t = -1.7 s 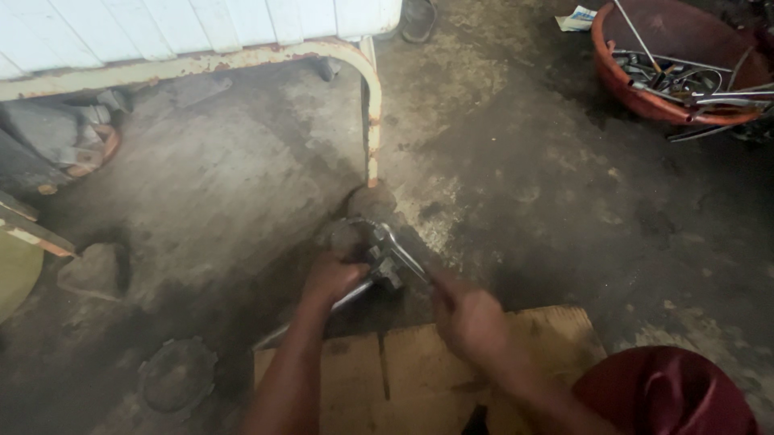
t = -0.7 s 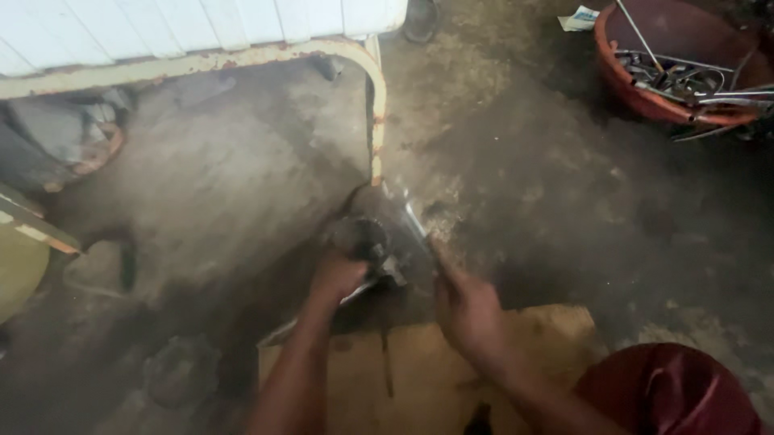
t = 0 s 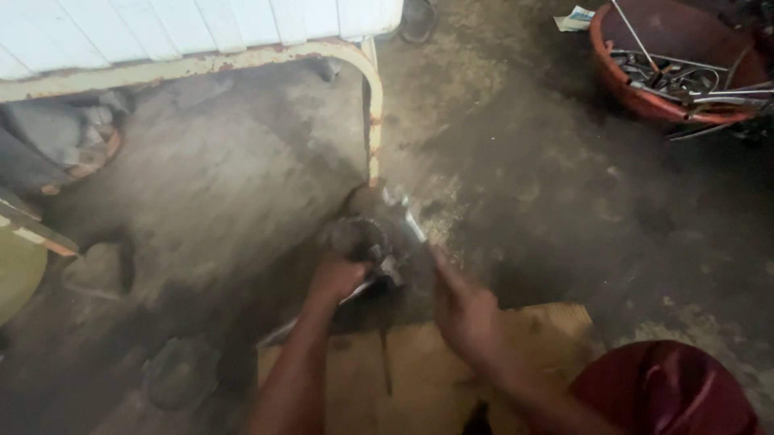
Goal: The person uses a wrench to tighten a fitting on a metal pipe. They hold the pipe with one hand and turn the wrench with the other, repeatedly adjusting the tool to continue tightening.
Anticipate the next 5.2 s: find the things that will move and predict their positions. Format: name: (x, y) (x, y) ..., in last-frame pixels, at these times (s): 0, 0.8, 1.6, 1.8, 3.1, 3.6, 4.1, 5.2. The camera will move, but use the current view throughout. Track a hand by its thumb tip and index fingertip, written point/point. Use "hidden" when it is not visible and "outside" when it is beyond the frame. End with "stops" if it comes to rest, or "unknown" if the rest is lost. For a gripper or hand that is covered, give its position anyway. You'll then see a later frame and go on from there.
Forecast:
silver open-end wrench: (418, 231) (407, 259) (412, 273) (407, 274) (403, 271) (425, 223) (397, 272) (414, 227)
right hand: (432, 296)/(428, 277) (432, 294)/(422, 269) (433, 313)/(427, 293) (430, 305)/(420, 281) (431, 300)/(417, 273) (438, 288)/(436, 253) (426, 305)/(417, 277) (435, 280)/(428, 248)

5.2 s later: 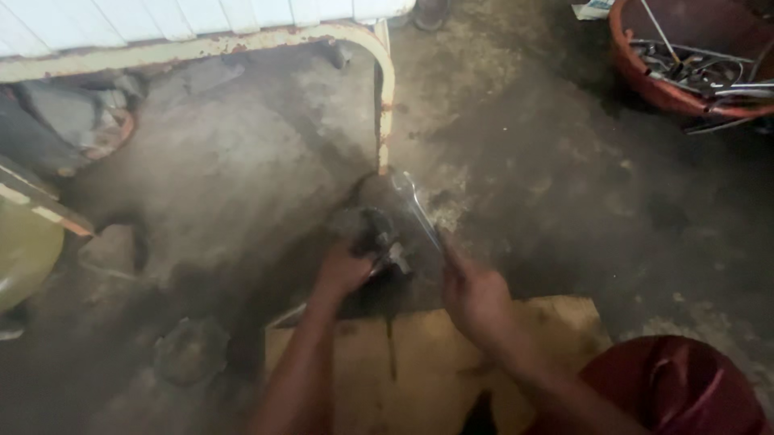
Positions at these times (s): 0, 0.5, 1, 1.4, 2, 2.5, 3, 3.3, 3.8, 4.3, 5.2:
silver open-end wrench: (426, 219) (415, 261) (421, 239) (420, 221) (422, 219) (411, 258) (413, 235) (424, 227) (414, 229) (414, 260) (459, 231)
right hand: (445, 273)/(439, 240) (445, 287)/(429, 257) (443, 286)/(433, 255) (444, 284)/(434, 256) (442, 284)/(438, 256) (443, 293)/(431, 259) (443, 288)/(433, 252) (442, 292)/(439, 262) (436, 283)/(431, 256) (444, 289)/(434, 266) (468, 263)/(471, 259)

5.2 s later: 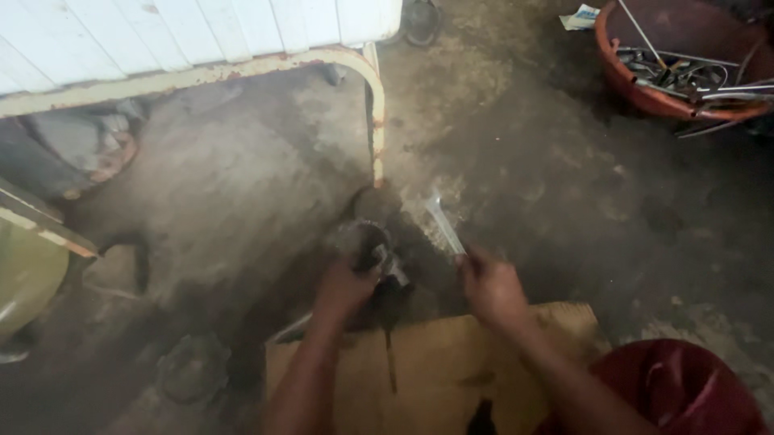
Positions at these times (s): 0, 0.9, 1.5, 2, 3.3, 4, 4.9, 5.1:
silver open-end wrench: (450, 232) (415, 262) (419, 248) (415, 237) (408, 267) (415, 264) (419, 238) (415, 261)
left hand: (376, 268)/(360, 253) (385, 275)/(358, 221) (388, 266)/(342, 229) (387, 263)/(339, 229) (385, 259)/(360, 229) (395, 271)/(322, 228) (394, 277)/(350, 232) (396, 276)/(352, 232)
right hand: (460, 263)/(463, 259) (447, 287)/(435, 269) (440, 278)/(435, 251) (438, 286)/(431, 260) (435, 287)/(427, 267) (438, 292)/(429, 272) (443, 280)/(433, 254) (439, 283)/(437, 271)

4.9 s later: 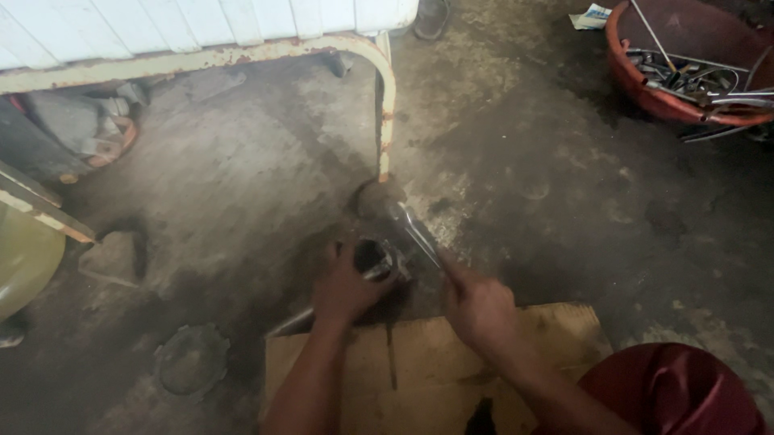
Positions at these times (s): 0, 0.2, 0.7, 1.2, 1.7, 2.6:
silver open-end wrench: (424, 242) (419, 264) (434, 220) (409, 275) (423, 231) (422, 223)
right hand: (448, 284)/(437, 258) (442, 287)/(441, 275) (443, 282)/(442, 251) (437, 298)/(425, 269) (439, 289)/(438, 263) (436, 279)/(434, 262)

